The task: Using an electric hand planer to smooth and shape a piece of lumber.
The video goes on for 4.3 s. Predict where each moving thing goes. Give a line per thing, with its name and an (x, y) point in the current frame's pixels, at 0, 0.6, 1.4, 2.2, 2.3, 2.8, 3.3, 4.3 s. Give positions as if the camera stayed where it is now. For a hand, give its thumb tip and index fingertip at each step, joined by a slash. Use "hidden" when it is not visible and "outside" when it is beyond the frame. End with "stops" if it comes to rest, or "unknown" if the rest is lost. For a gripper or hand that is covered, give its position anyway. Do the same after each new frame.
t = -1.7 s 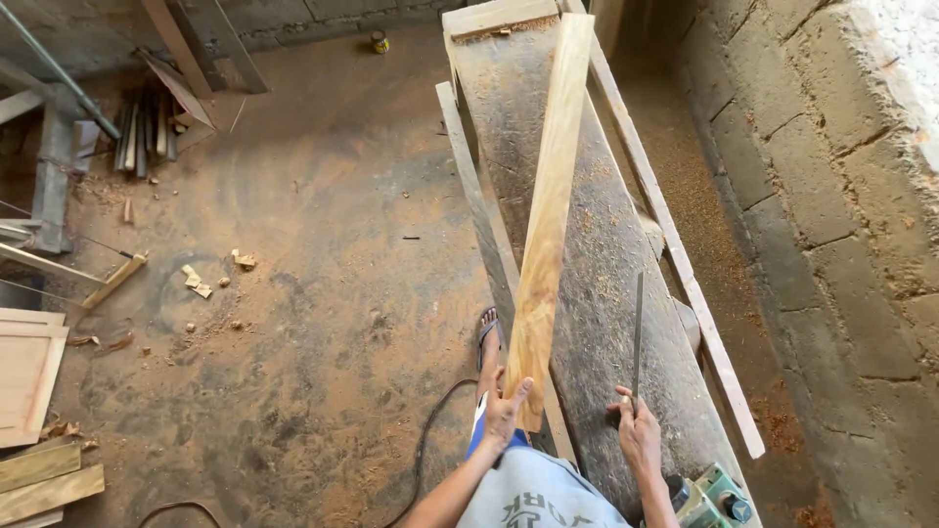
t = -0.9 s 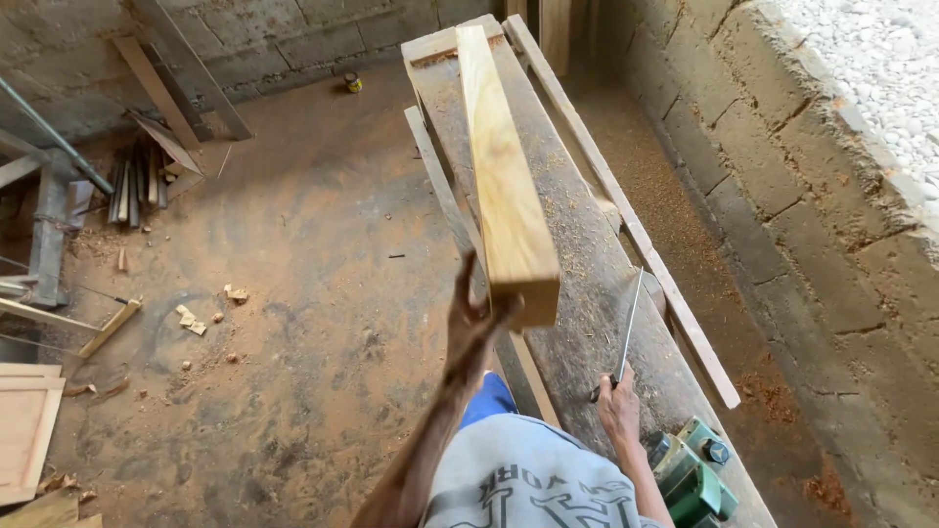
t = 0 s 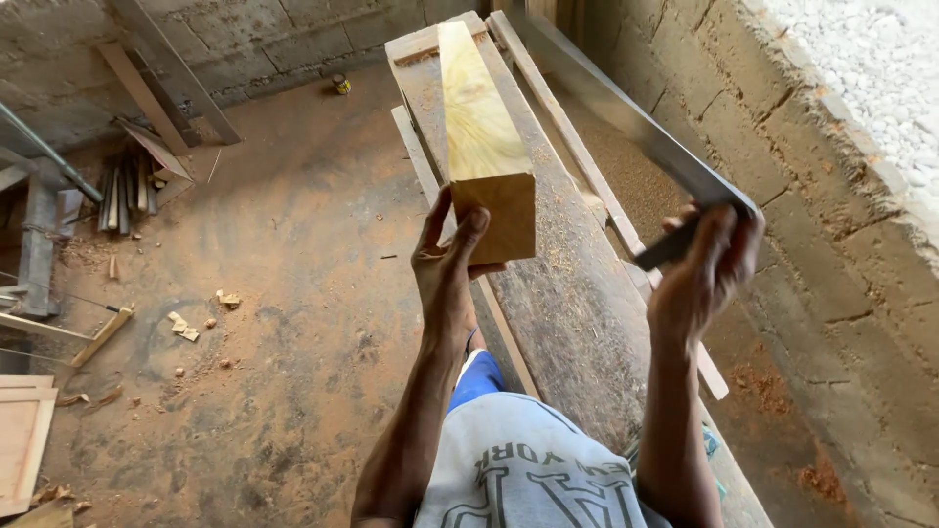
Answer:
long pale wooden beam: (478, 125) (452, 103) (458, 111) (543, 174) (528, 195) (532, 227) (608, 223) (608, 223)
metal try square: (653, 139) (381, 149) (449, 69) (648, 306) stops
green electric hand planer: (709, 444) (709, 444) (709, 444) (709, 444) (709, 444) (664, 404) (601, 271) (591, 220)
red power cord: (223, 512) (223, 512) (223, 512) (223, 512) (223, 512) (223, 512) (223, 512) (388, 519)
left hand: (480, 221)/(447, 187) (480, 225)/(450, 190) (475, 222)/(444, 189) (472, 308)/(487, 304) (500, 328)/(516, 342) (523, 332)/(526, 330) (478, 394)/(488, 407) outside/(606, 512)
right hand: (734, 216)/(715, 204) (536, 147)/(518, 145) (546, 95)/(538, 91) (682, 410)/(730, 402) (684, 467)/(757, 479) (685, 483)/(687, 494) (630, 445)/(637, 450) (600, 402)/(599, 414)

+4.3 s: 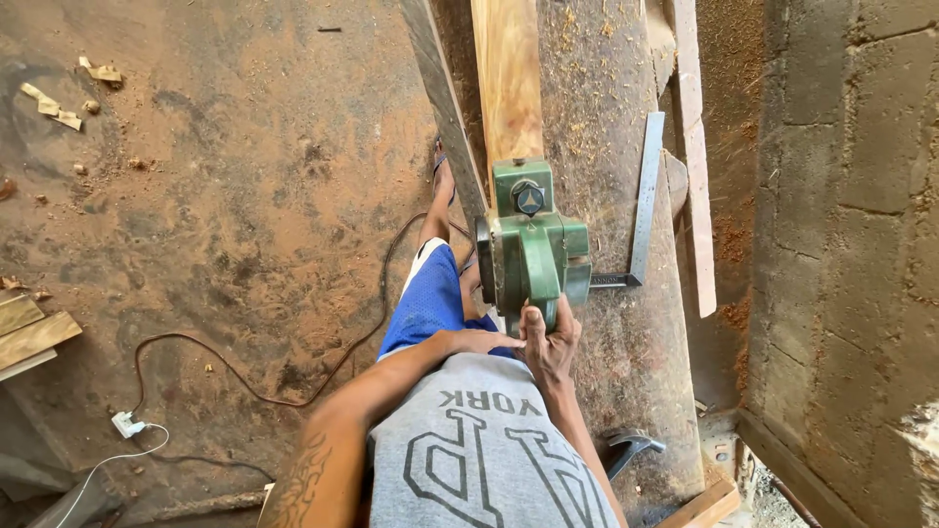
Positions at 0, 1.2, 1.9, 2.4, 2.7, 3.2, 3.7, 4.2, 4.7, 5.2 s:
green electric hand planer: (531, 246) outside outside outside outside (648, 261) (671, 140) outside outside outside
red power cord: (301, 403) (457, 302) (462, 215) (428, 97) (409, 208) (528, 307) (537, 252) (539, 188) (442, 199) (410, 173)
left hand: (500, 377)/(529, 346) (447, 317)/(448, 316) (439, 266)/(437, 265) (386, 168)/(386, 179) (356, 151)/(371, 168) (564, 282)/(549, 236) (566, 227)/(550, 191) (566, 163)/(558, 123) (437, 111)/(421, 92) (357, 142)/(350, 140)
right hand: (532, 305)/(530, 307) (526, 182)/(525, 198) outside unknown

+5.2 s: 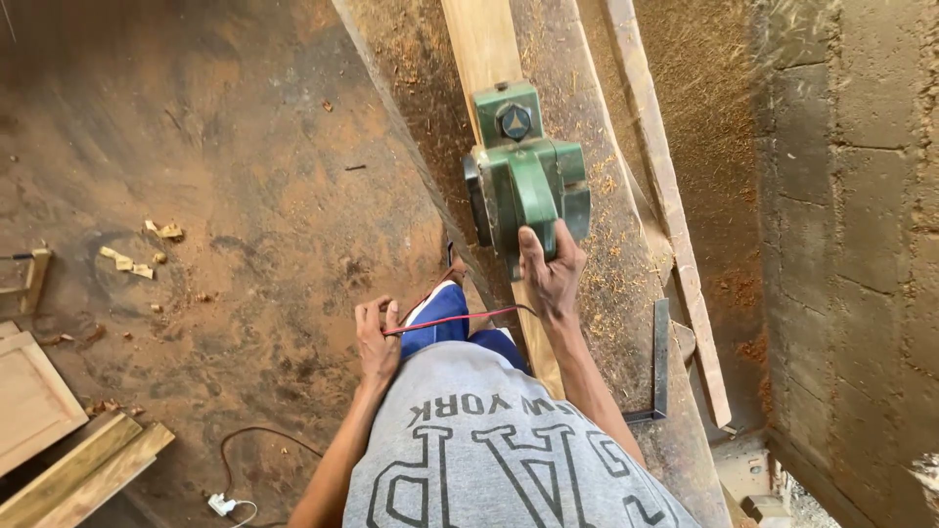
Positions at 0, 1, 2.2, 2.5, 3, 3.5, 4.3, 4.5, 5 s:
green electric hand planer: (525, 176) (508, 168) (569, 392) (566, 386) (565, 325) (542, 244) (506, 25) (536, 128) (587, 388)
red power cord: (440, 320) (451, 302) (483, 391) (481, 384) (479, 363) (471, 343) (466, 246) (460, 292) (552, 399)
left hand: (392, 305)/(387, 299) (379, 287)/(387, 288) (479, 367)/(472, 360) (474, 359)/(468, 355) (459, 336)/(455, 331) (433, 318)/(429, 319) (427, 295)/(429, 293) (415, 278)/(418, 273) (583, 379)/(564, 342)
right hand: (525, 230)/(529, 243) (487, 165)/(504, 147) (559, 448)/(577, 437) (557, 435)/(572, 427) (559, 379)/(573, 373) (538, 298)/(552, 300) (491, 45)/(506, 42) (519, 166)/(534, 143) (572, 431)/(583, 424)

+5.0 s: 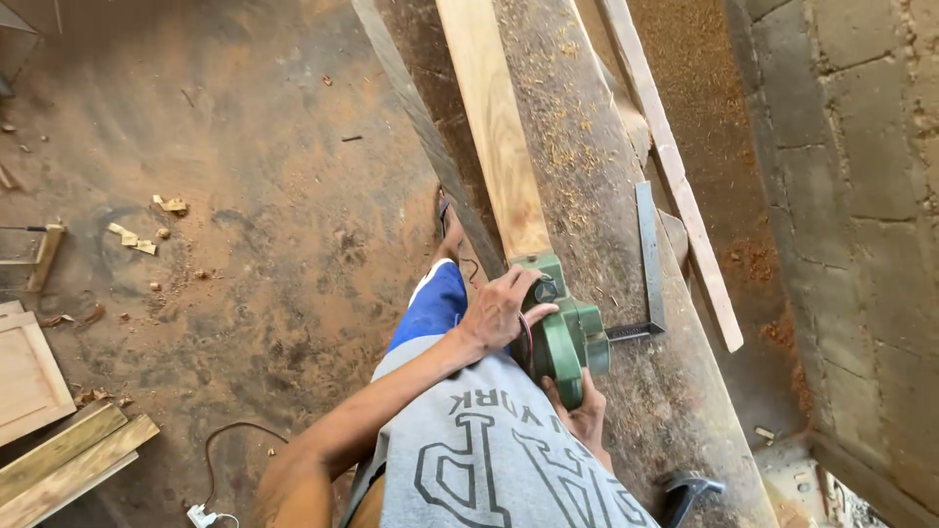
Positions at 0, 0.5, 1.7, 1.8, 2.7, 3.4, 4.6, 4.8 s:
long pale wooden beam: (496, 125) (496, 125) (496, 125) (496, 125) (496, 125) (472, 63) outside outside
green electric hand planer: (560, 326) (550, 291) (502, 29) outside (558, 164) (686, 383) (695, 380) (684, 382)
red power cord: (527, 337) (520, 302) (432, 224) (429, 209) (529, 325) (311, 379) stops
left hand: (554, 308)/(538, 271) (541, 263)/(530, 231) (399, 217)/(385, 203) (404, 221)/(386, 203) (447, 282)/(465, 294) (483, 274)/(490, 265) (385, 142)/(359, 94) (390, 143)/(333, 60)
right hand: (545, 376)/(558, 372) (535, 336)/(547, 336) (489, 75)/(507, 84) (468, 15)/(485, 19) (541, 180)/(552, 172) (684, 347)/(679, 358) (684, 331)/(688, 361) (673, 333)/(675, 363)

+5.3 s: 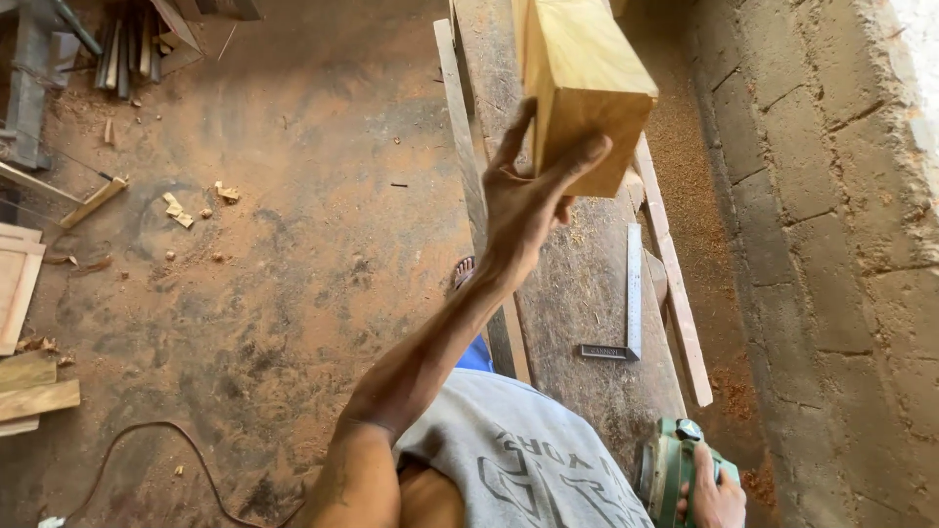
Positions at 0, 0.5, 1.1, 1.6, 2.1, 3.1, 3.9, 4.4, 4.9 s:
long pale wooden beam: (584, 66) (655, 137) (587, 201) stops
green electric hand planer: (682, 477) (657, 420) (620, 339) (605, 276) (604, 182) (583, 299) (589, 102) (604, 225) (608, 286)
left hand: (603, 156)/(536, 102) (635, 265)/(583, 218) (523, 329)/(544, 307) (488, 345)/(496, 335) (458, 337)/(461, 329) (456, 352)/(455, 348) (445, 336)/(443, 334) (500, 270)/(499, 265) (614, 260)/(598, 236)

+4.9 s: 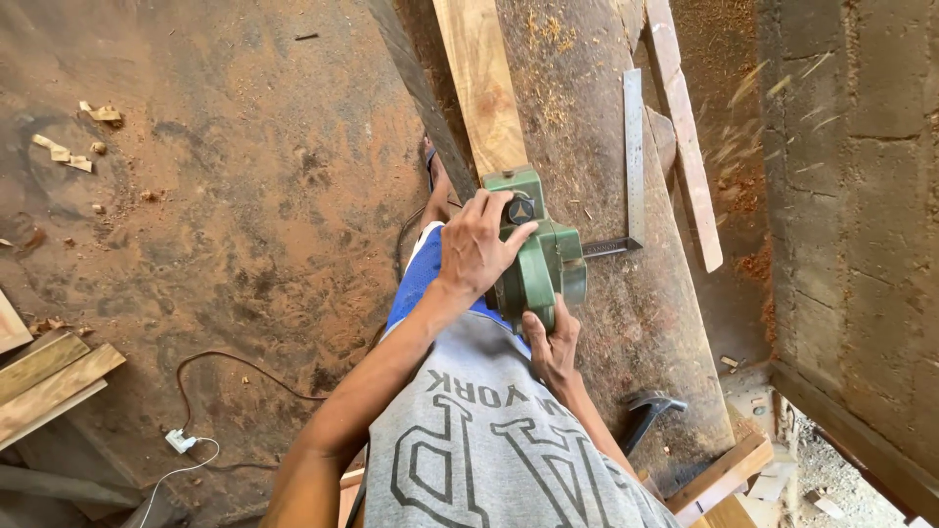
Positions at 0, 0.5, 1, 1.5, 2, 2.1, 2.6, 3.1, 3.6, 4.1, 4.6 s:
long pale wooden beam: (481, 88) (481, 88) (481, 88) (481, 88) outside outside outside outside (465, 24) (493, 90) (493, 90)
green electric hand planer: (534, 257) (503, 146) outside (537, 228) (658, 314) (658, 317) (667, 368) (670, 362) (643, 358) (564, 261) (543, 246)
left hand: (535, 226)/(509, 196) (468, 114)/(452, 83) (324, 218)/(333, 212) (385, 196)/(409, 206) (464, 189)/(440, 173) (444, 188)/(449, 183) (389, 151)/(357, 105) (350, 173)/(322, 99) (494, 231)/(425, 118) (469, 212)/(466, 175) (537, 221)/(521, 189)
right hand: (527, 310)/(531, 310) (497, 193)/(506, 204) outside (525, 253)/(533, 232) (649, 289)/(650, 293) (659, 291)/(651, 300) (663, 323)/(663, 357) (656, 305)/(664, 345) (620, 352)/(637, 354) (555, 301)/(567, 292) (525, 283)/(537, 278)

